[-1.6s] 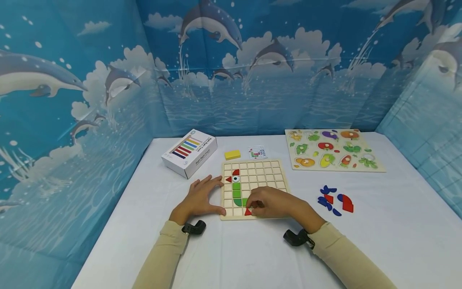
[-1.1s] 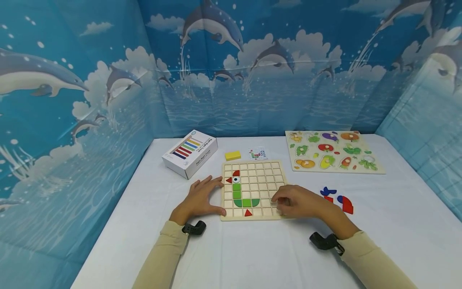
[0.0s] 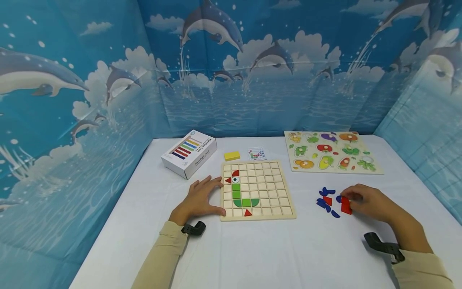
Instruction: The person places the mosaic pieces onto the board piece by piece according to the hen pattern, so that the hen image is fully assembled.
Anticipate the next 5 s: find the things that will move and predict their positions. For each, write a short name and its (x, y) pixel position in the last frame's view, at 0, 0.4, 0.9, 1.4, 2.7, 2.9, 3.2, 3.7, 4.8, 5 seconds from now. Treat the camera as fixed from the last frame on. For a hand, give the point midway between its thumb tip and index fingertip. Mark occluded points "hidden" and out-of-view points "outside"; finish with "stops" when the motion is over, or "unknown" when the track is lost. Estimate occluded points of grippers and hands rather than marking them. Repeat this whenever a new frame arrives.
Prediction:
red quarter-circle mosaic piece: (346, 201) (345, 200) (344, 199) (345, 200) (343, 201) (343, 201) (338, 195) (310, 188) (246, 192) (246, 192)
right hand: (351, 202) (352, 201) (350, 202) (350, 203) (352, 206) (351, 205) (346, 200) (319, 192) (256, 194) (256, 195)

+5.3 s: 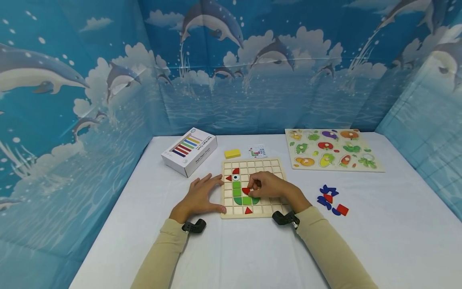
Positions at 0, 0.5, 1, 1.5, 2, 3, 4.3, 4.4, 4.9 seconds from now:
red square mosaic piece: (342, 210) (342, 210) (342, 210) (342, 210) (342, 210) (341, 210) (325, 194) (320, 192) (287, 184)
right hand: (257, 193) (257, 193) (257, 193) (263, 189) (296, 193) (348, 211) (334, 197) (329, 195) (297, 187)

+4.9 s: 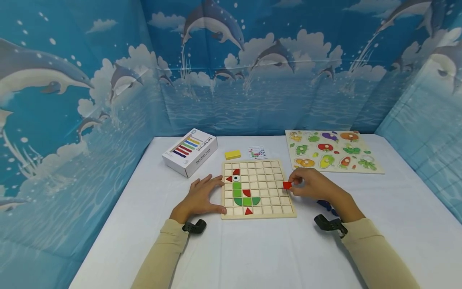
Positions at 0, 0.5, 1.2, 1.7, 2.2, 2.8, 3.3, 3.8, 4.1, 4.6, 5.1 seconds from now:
red square mosaic piece: (287, 185) (264, 186) (255, 192) stops
right hand: (298, 188) (275, 189) (266, 194) (266, 193) (267, 191) (314, 192) (338, 202) (338, 202) (338, 203) (337, 199) (334, 200)

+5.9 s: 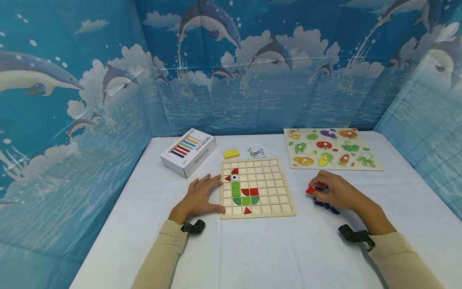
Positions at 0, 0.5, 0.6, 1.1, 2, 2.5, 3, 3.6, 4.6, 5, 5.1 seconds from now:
red quarter-circle mosaic piece: (311, 190) (271, 189) (268, 190) (263, 191) stops
blue semicircle mosaic piece: (320, 190) (320, 190) (320, 190) (320, 190) (320, 190) (320, 190) (320, 190) (320, 190) (316, 186) (307, 182) (301, 181)
right hand: (318, 193) (279, 190) (275, 190) (269, 192) (272, 191) (271, 190) (288, 186) (325, 187) (324, 188) (314, 183) (310, 182)

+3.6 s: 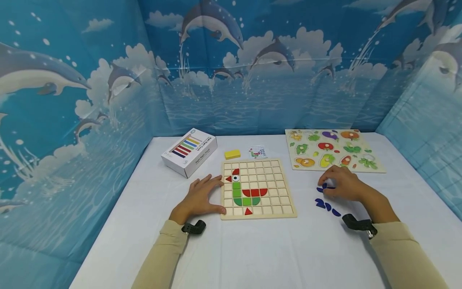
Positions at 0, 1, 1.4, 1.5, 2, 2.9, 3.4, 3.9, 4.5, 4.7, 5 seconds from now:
blue semicircle mosaic piece: (320, 189) (318, 187) (308, 183) (303, 182) (275, 178) (262, 184) stops
right hand: (327, 189) (326, 190) (316, 185) (311, 183) (283, 181) (270, 185) (271, 186) (270, 182) (305, 178) (324, 183) (335, 189)

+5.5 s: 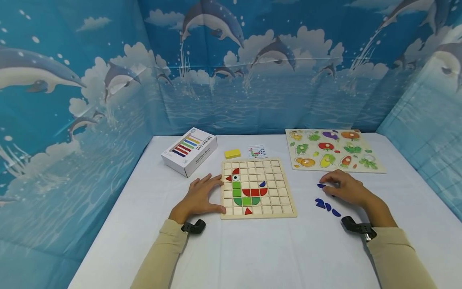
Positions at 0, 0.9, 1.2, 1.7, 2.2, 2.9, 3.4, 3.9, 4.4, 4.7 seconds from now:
blue semicircle mosaic piece: (321, 185) (321, 185) (314, 181) (286, 174) (271, 178) stops
right hand: (328, 187) (329, 186) (322, 183) (294, 176) (279, 178) (277, 175) (278, 176) (278, 173) (301, 168) (329, 181)

